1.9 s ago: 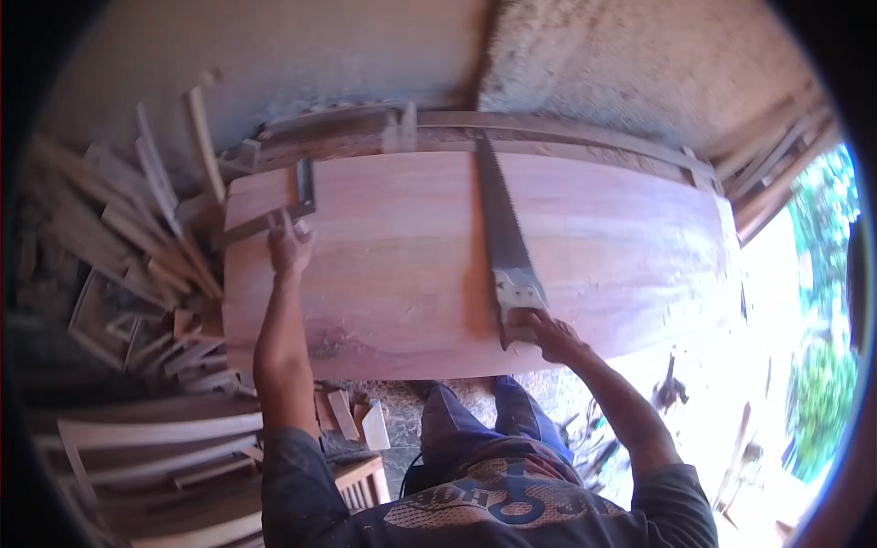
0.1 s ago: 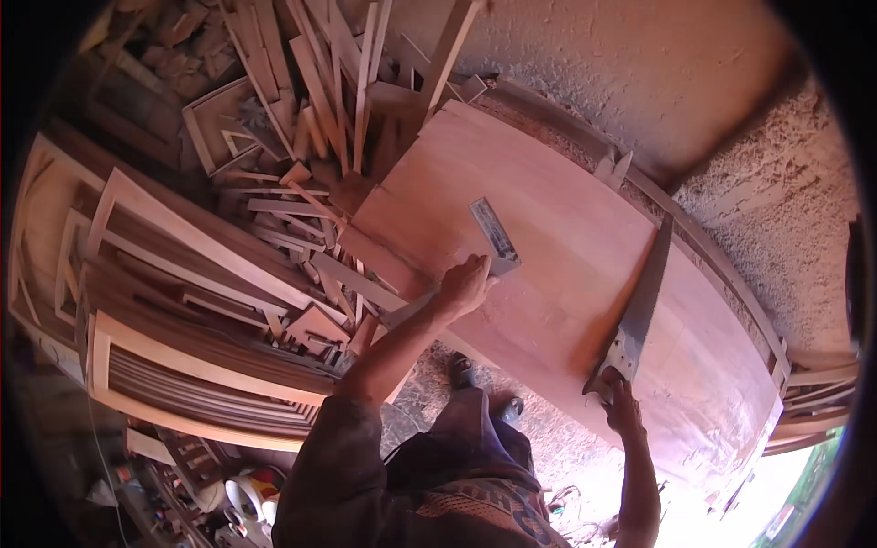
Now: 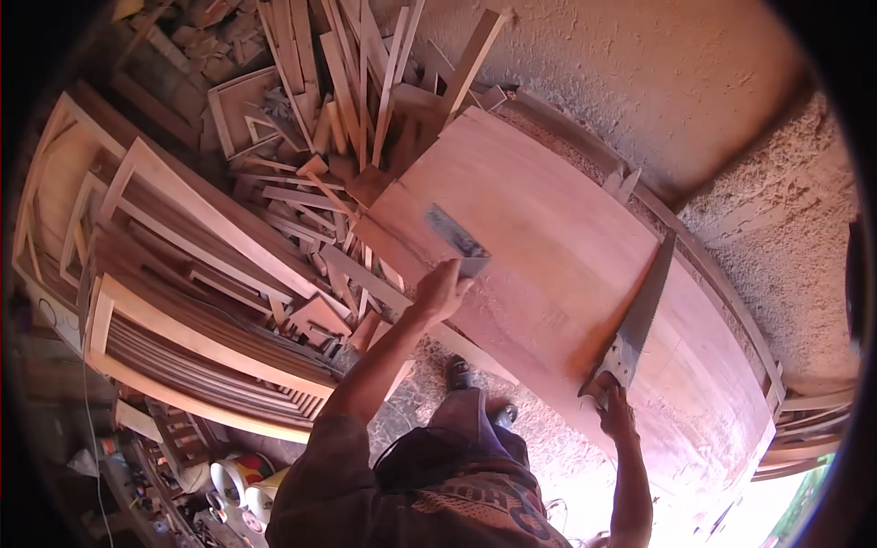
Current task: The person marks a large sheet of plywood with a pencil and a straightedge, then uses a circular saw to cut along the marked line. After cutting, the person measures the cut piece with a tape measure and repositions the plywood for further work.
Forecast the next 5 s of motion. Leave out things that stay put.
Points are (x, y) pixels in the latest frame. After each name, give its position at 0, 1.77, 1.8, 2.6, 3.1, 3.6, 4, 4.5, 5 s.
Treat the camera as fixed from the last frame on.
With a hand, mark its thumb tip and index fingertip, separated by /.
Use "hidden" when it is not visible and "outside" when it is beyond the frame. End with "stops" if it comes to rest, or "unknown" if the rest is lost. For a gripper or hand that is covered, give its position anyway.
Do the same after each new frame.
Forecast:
metal try square: (455, 271) (653, 412) stops
green tape measure: hidden (542, 522) (542, 522) (542, 522) (542, 522) (535, 515) (556, 521) (647, 537) (668, 517)
left hand: (469, 282)/(458, 269) (574, 469)/(578, 455) (569, 467)/(571, 455) (628, 462)/(651, 453) (695, 475)/(711, 459) (713, 447)/(707, 433) (689, 483)/(708, 465) (650, 533)/(650, 527) (674, 513)/(671, 510)
right hand: (598, 409)/(607, 386) (506, 525)/(503, 519) (498, 529)/(492, 525) (484, 543)/(480, 534) (537, 530)/(533, 529) (530, 509)/(531, 518) (553, 516)/(549, 521) (636, 546)/(640, 534) outside

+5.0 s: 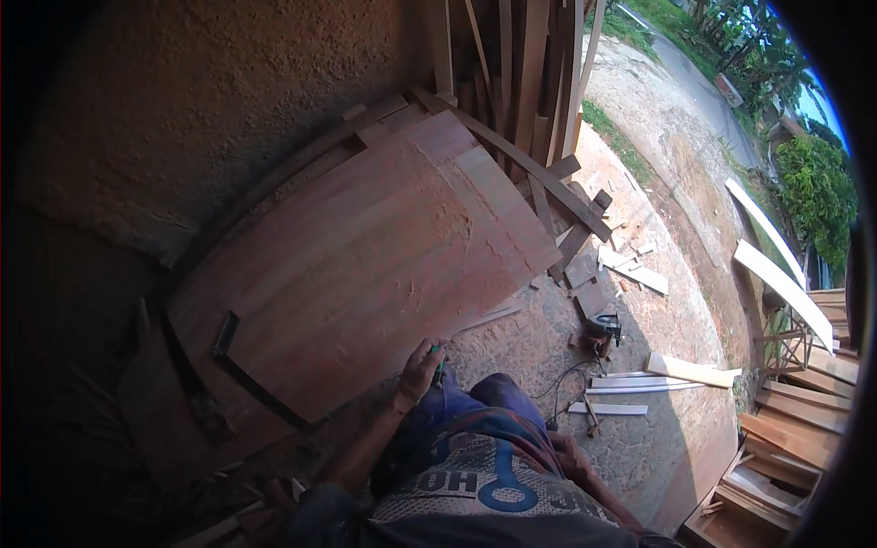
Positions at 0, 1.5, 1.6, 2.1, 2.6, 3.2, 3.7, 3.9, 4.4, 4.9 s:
green tape measure: (438, 364) (540, 329) (533, 334) (563, 314) (565, 289) stops
green pencil: hidden (541, 295) (533, 302) (493, 125) (473, 161) (518, 174) (513, 206) (510, 214) stops
left hand: (440, 352)/(447, 347) (552, 330)/(511, 300) (546, 336)/(510, 314) (549, 307)/(550, 312) (543, 269)/(545, 273) (544, 274)/(543, 274) (545, 275)/(541, 271) (545, 274)/(539, 271) (545, 274)/(542, 269) (545, 273)/(548, 270)
right hand: (542, 454)/(536, 447) (540, 317)/(531, 315) (540, 329)/(530, 325) (480, 140)/(485, 148) (469, 171)/(478, 178) (502, 166)/(489, 169) (525, 235)/(520, 235) stops

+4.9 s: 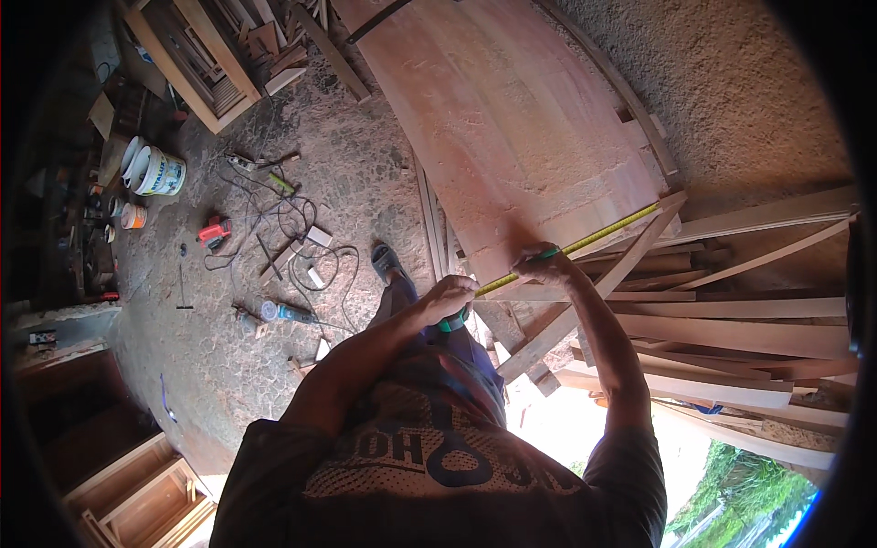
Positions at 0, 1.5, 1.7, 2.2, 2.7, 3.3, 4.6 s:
green tape measure: (454, 319) (281, 198) (255, 174) (265, 67) (299, 1) outside outside
green pencil: (544, 255) (478, 174) (474, 148) (461, 94) (412, 37) outside outside
left hand: (473, 292)/(477, 298) (282, 170)/(289, 171) (257, 146)/(262, 148) (271, 48)/(275, 50) outside outside outside
right hand: (517, 271)/(519, 271) (470, 158)/(481, 150) (462, 138)/(474, 132) (454, 84)/(466, 83) (413, 27)/(423, 27) outside outside

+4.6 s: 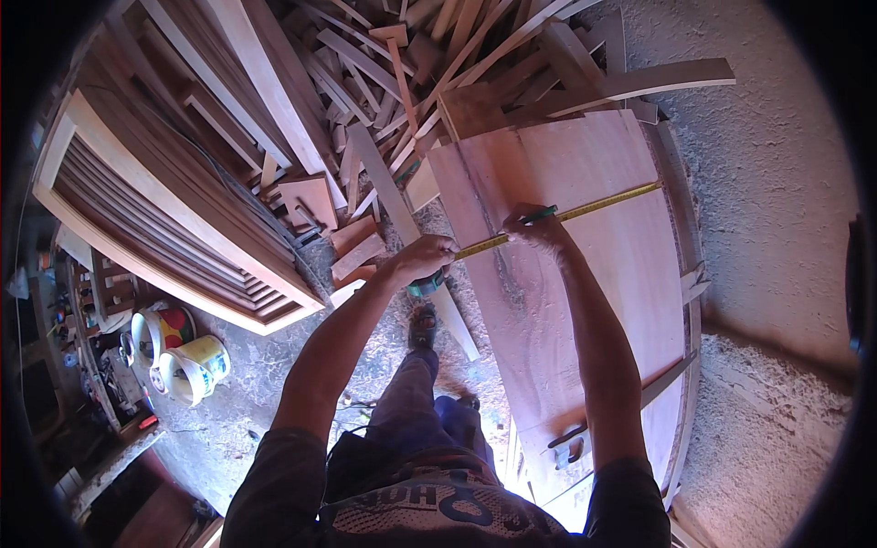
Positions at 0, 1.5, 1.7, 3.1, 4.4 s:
green tape measure: (426, 282) (463, 381) (459, 389) stops
green pencil: (536, 216) (591, 294) (587, 315) (560, 329) (555, 326)
left hand: (452, 257)/(454, 259) (479, 356)/(483, 359) (482, 358)/(487, 359) (482, 370)/(490, 366) (482, 366)/(488, 363)
right hand: (504, 229)/(508, 228) (566, 282)/(567, 282) (560, 310)/(562, 310) (532, 342)/(535, 340) (528, 341)/(531, 340)

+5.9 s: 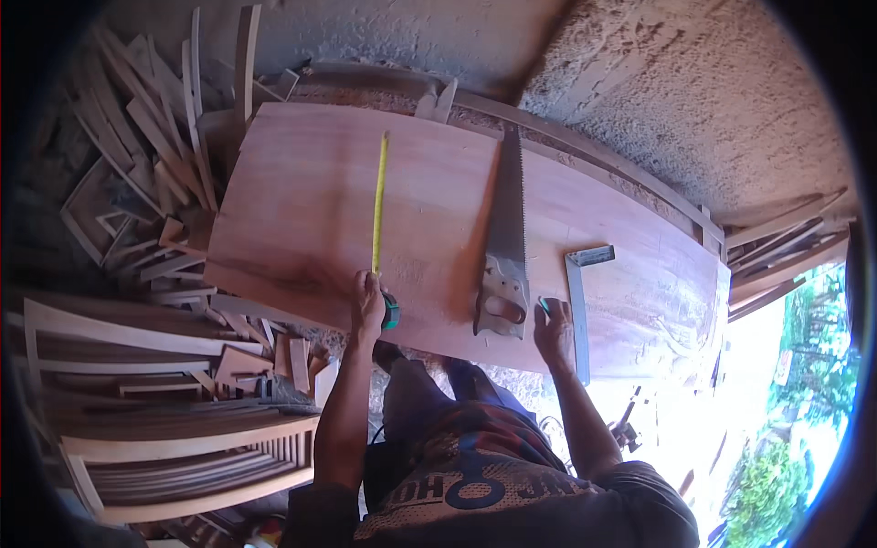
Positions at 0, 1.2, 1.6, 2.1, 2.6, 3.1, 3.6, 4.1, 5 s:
green tape measure: (388, 312) (435, 255) (435, 255) (435, 255) (435, 255) (435, 255) (435, 255) (435, 255) (428, 229)
green pencil: (544, 307) (597, 163) (584, 160) (624, 124) (747, 194) (723, 296) (671, 399) (643, 377) (641, 371)
long wooden straightedge: (555, 133) (583, 135) (536, 124) (571, 95) (614, 113) (643, 257) (578, 357) (505, 354) (485, 320)
left hand: (373, 273)/(379, 277) (494, 324)/(471, 283) (499, 324)/(476, 283) (498, 323)/(483, 279) (500, 310)/(486, 267) (628, 224)/(632, 219) (540, 320)/(530, 307) (461, 317)/(464, 323) (442, 230)/(418, 222)
right hand: (543, 311)/(549, 305) (601, 171)/(600, 167) (589, 166)/(590, 148) (638, 125)/(637, 119) (753, 204)/(763, 182) (752, 363)/(759, 367) (671, 392)/(673, 388) (642, 381)/(645, 361) (638, 376)/(641, 356)

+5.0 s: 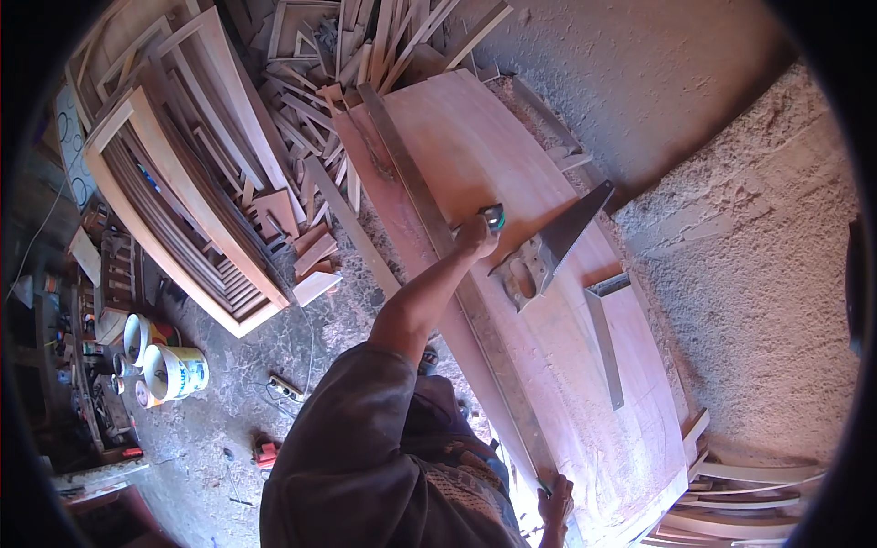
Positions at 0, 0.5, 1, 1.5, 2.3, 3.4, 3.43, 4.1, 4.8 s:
green tape measure: (492, 218) (506, 196) stops
green pencil: (545, 490) (548, 482) hidden hidden hidden hidden hidden hidden (566, 491)
long wooden straightedge: (471, 301) (467, 303) (534, 416) (545, 422) (553, 450) (549, 456) (549, 456) (538, 436) (486, 329)
left hand: (499, 232)/(489, 214) (447, 250)/(399, 238) (459, 332)/(489, 305) (475, 321)/(497, 300) (480, 350)/(509, 326) (479, 351)/(501, 332) (479, 351)/(501, 333) (485, 374)/(510, 352) (487, 295)/(442, 278)
right hand: (540, 493)/(558, 477) (545, 480)/(562, 465) (541, 460)/(562, 446) (552, 455)/(566, 445) (559, 472)/(565, 469) (548, 473)/(564, 469) (548, 474)/(563, 470) (551, 481)/(558, 476) (557, 481)/(567, 477)

